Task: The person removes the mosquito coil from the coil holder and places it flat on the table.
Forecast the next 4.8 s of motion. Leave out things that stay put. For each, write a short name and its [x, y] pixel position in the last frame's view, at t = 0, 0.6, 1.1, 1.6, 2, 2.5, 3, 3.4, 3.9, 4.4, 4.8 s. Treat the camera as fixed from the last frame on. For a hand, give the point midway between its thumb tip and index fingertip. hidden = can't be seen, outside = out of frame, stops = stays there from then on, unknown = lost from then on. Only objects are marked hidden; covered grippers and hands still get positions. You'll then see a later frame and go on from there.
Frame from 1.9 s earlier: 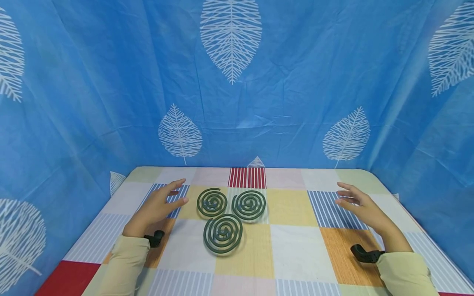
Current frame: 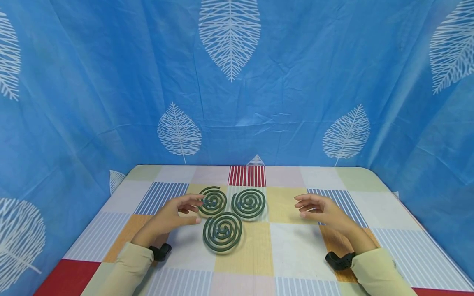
left hand: [203, 208] [204, 217] [207, 222] [208, 224] [209, 227] [210, 228] [210, 228] [209, 228] [210, 228] [209, 226] [209, 219]
right hand: [300, 207] [290, 212] [283, 217] [274, 218] [267, 220] [259, 224] [249, 226] [244, 225] [239, 225] [239, 224] [241, 220]

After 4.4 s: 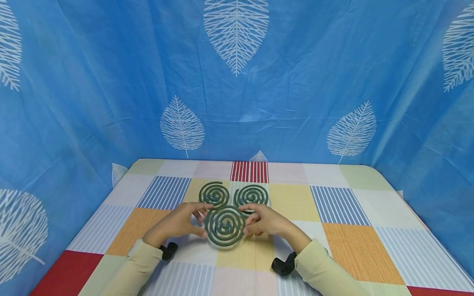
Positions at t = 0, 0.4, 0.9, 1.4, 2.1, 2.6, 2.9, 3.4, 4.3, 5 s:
green spiral mosquito coil: [225, 225] [226, 219] [229, 211] [233, 211] [241, 209] [249, 205] [255, 203] [266, 201] [283, 194] [292, 193]
left hand: [212, 222] [212, 215] [213, 206] [217, 208] [225, 204] [234, 202] [239, 200] [250, 199] [268, 192] [280, 192]
right hand: [242, 221] [243, 217] [247, 210] [251, 208] [257, 206] [266, 203] [270, 201] [281, 197] [297, 191] [309, 190]

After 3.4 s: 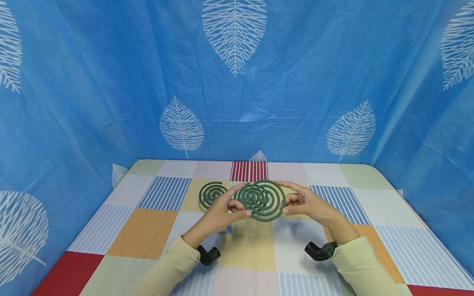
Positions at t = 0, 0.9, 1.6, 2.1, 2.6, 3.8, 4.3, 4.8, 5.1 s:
green spiral mosquito coil: [265, 201] [283, 194] [292, 193] [298, 193] [302, 193] [301, 199] stops
left hand: [250, 198] [268, 191] [280, 192] [286, 192] [290, 192] [290, 201] [290, 203] [291, 207] [295, 206]
right hand: [281, 197] [297, 191] [309, 189] [314, 190] [316, 192] [317, 201] stops

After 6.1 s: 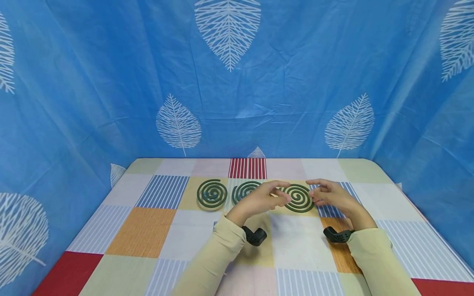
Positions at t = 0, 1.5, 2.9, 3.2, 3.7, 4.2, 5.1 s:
left hand: [293, 193] [259, 177] [235, 182] [234, 184] [233, 188] [232, 191] [234, 195]
right hand: [311, 188] [294, 184] [271, 193] [267, 191] [263, 193] stops

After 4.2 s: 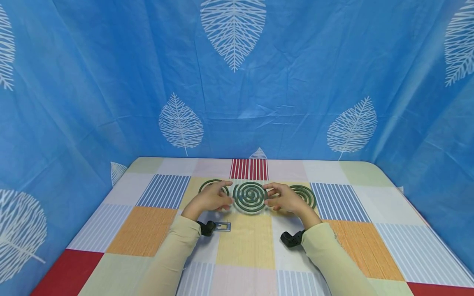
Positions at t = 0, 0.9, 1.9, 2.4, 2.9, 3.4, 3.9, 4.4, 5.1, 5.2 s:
green spiral mosquito coil: [250, 197] [250, 195] [251, 186] [253, 181] [257, 180] [264, 180] [273, 184] [284, 189] [296, 193] [298, 193]
left hand: [234, 192] [236, 195] [237, 187] [241, 181] [245, 177] [252, 178] [261, 183] [272, 188] [284, 191] [286, 191]
right hand: [265, 196] [265, 195] [267, 185] [270, 182] [274, 178] [281, 179] [290, 182] [300, 188] [311, 191] [313, 191]

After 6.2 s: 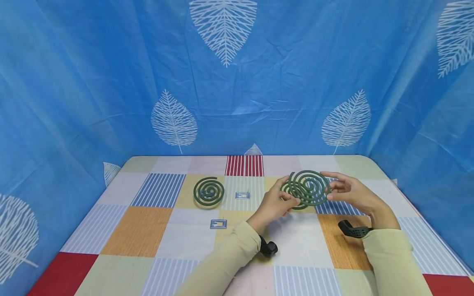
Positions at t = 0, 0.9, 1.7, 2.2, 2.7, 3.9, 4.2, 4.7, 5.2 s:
green spiral mosquito coil: [310, 187] [324, 190] [331, 192] stops
left hand: [297, 187] [310, 194] [320, 195] [320, 196] [320, 197] [318, 197] [317, 196] [315, 194] [311, 190]
right hand: [326, 186] [341, 190] [348, 192] [352, 195] [352, 194] [353, 195] [352, 192] [348, 184] [343, 178]

